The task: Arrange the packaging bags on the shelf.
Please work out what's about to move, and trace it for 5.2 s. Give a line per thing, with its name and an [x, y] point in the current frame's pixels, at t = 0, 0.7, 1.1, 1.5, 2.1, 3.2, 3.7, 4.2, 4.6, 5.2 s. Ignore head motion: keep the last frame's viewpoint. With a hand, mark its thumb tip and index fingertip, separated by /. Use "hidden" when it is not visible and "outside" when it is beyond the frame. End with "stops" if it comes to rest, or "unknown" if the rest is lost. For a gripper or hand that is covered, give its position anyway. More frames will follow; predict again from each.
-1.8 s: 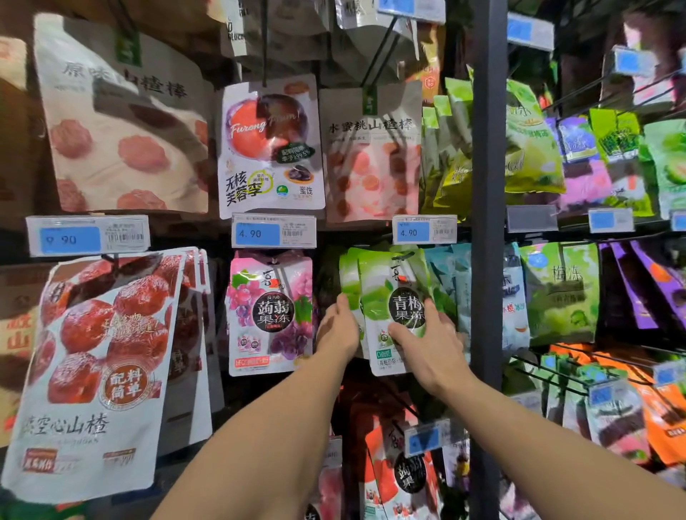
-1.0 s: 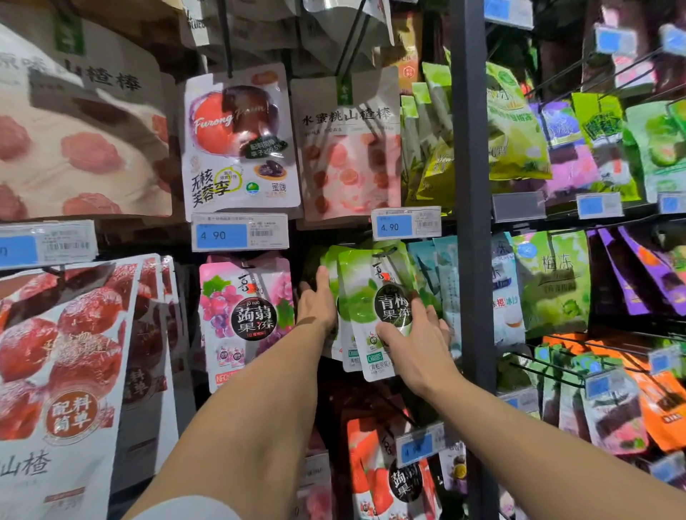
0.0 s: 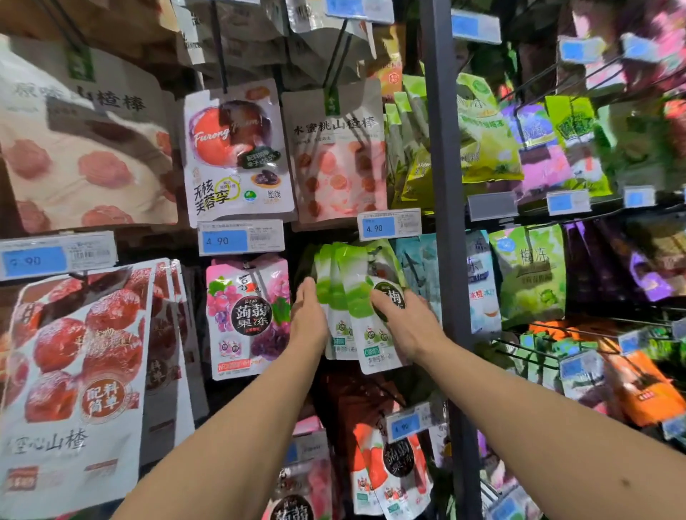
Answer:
left hand: [315, 279]/[323, 288] [353, 301]/[325, 295] [346, 309]/[317, 301] [314, 305]/[312, 305] [332, 312]/[344, 327] [306, 264]/[303, 285] [308, 267]/[330, 292] [305, 265]/[312, 279] [312, 293]/[314, 299] [340, 305]/[318, 302]
right hand: [370, 286]/[394, 297] [379, 282]/[403, 299] [386, 281]/[415, 292] [371, 330]/[410, 293] [358, 352]/[389, 307] [352, 347]/[387, 304] [350, 345]/[385, 302] [352, 346]/[387, 303] [373, 344]/[402, 305] [382, 319]/[421, 305]

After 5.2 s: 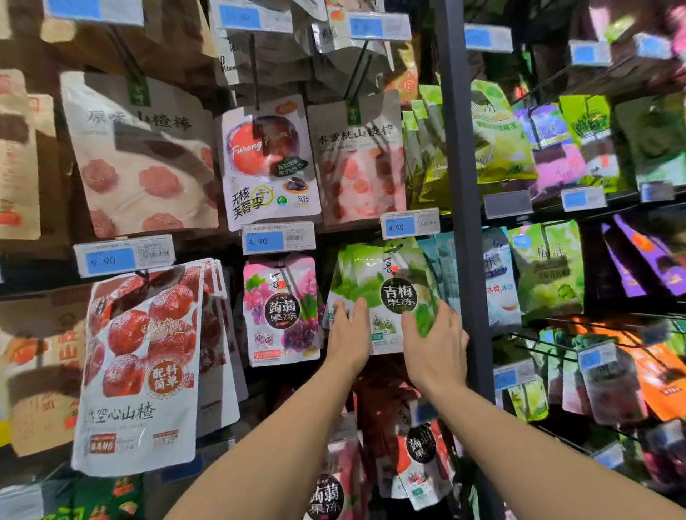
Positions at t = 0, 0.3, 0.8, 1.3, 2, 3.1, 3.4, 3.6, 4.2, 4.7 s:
left hand: [365, 298]/[344, 297] [380, 302]/[337, 298] [353, 282]/[338, 292] [337, 288]/[339, 307] [353, 285]/[341, 295] [355, 296]/[347, 303] [379, 305]/[346, 295] [395, 324]/[356, 301] [386, 332]/[345, 312] [305, 350]/[289, 332]
right hand: [405, 311]/[441, 298] [400, 293]/[437, 293] [398, 297]/[425, 304] [401, 299]/[430, 298] [404, 289]/[425, 292] [404, 293]/[431, 293] [410, 295]/[440, 297] [420, 328]/[428, 324] [416, 333]/[433, 323] [351, 361]/[355, 358]

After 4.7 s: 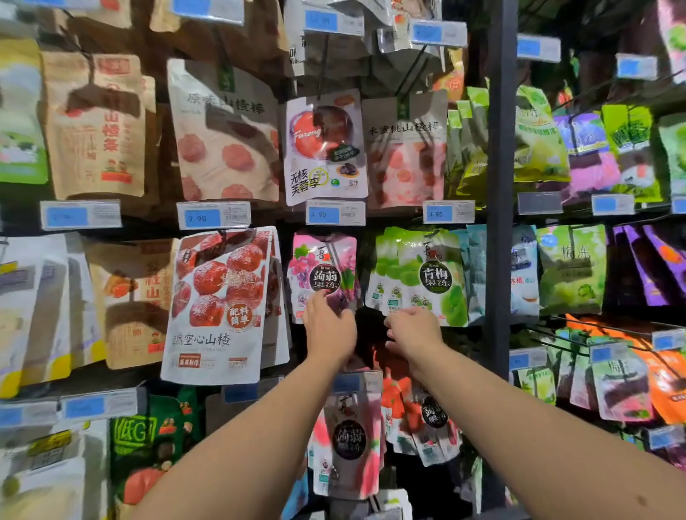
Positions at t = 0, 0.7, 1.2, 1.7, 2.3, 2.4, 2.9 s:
left hand: [346, 311]/[332, 296] [295, 266]/[278, 275] [299, 263]/[282, 279] [292, 259]/[288, 286] [288, 255]/[302, 270] [288, 251]/[306, 268] [281, 264]/[284, 277]
right hand: [385, 323]/[388, 322] [325, 294]/[340, 286] [328, 276]/[350, 274] [322, 284]/[334, 283] [345, 237]/[346, 256] [344, 237]/[342, 259] [347, 244]/[352, 264]

